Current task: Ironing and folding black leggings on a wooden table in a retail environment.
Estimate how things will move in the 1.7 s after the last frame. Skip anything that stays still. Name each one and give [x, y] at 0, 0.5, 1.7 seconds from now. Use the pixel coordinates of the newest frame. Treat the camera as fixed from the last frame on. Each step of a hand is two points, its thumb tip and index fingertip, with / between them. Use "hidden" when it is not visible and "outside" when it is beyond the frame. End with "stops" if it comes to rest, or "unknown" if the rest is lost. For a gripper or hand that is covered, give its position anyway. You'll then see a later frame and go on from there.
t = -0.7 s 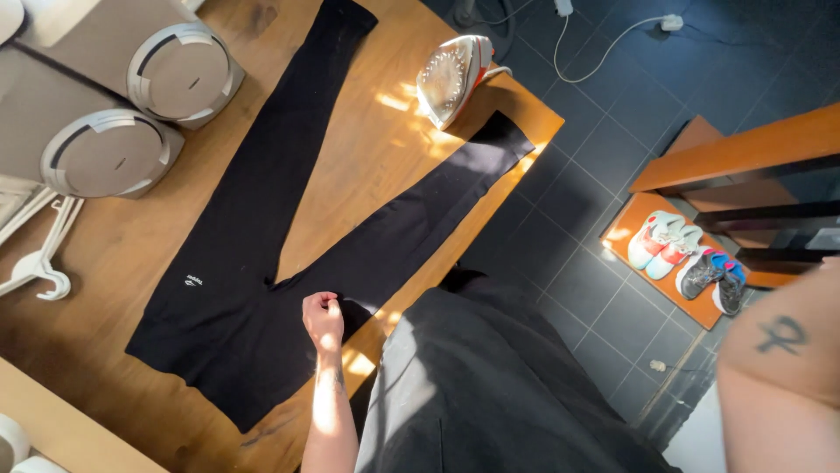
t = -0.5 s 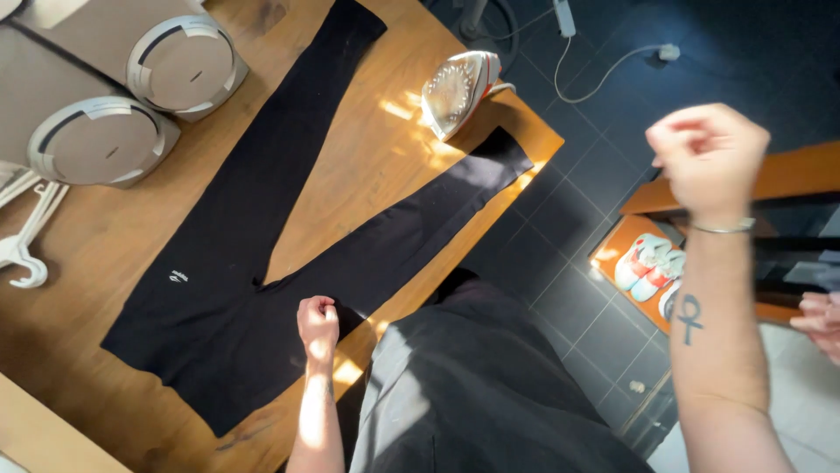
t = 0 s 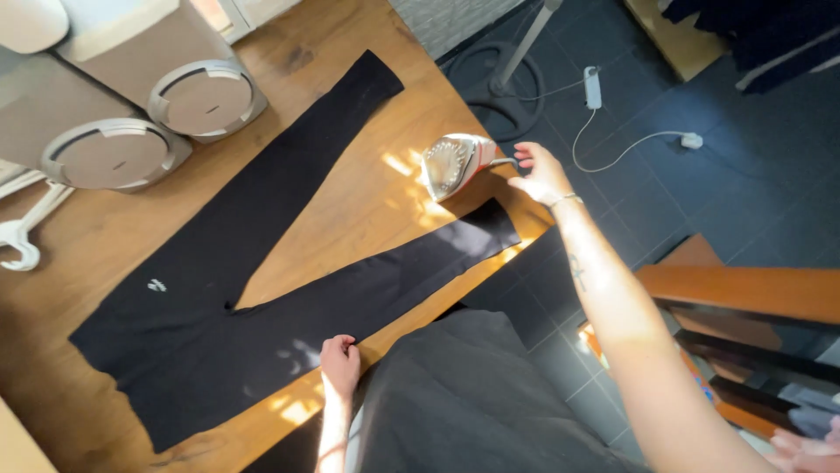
white and red steam iron: [457, 164] [461, 160] [477, 296]
left hand: [350, 347]/[352, 342] [403, 323]/[400, 310] [329, 321]/[329, 317]
right hand: [509, 183]/[515, 147] [480, 174]/[478, 152] [504, 306]/[505, 279]

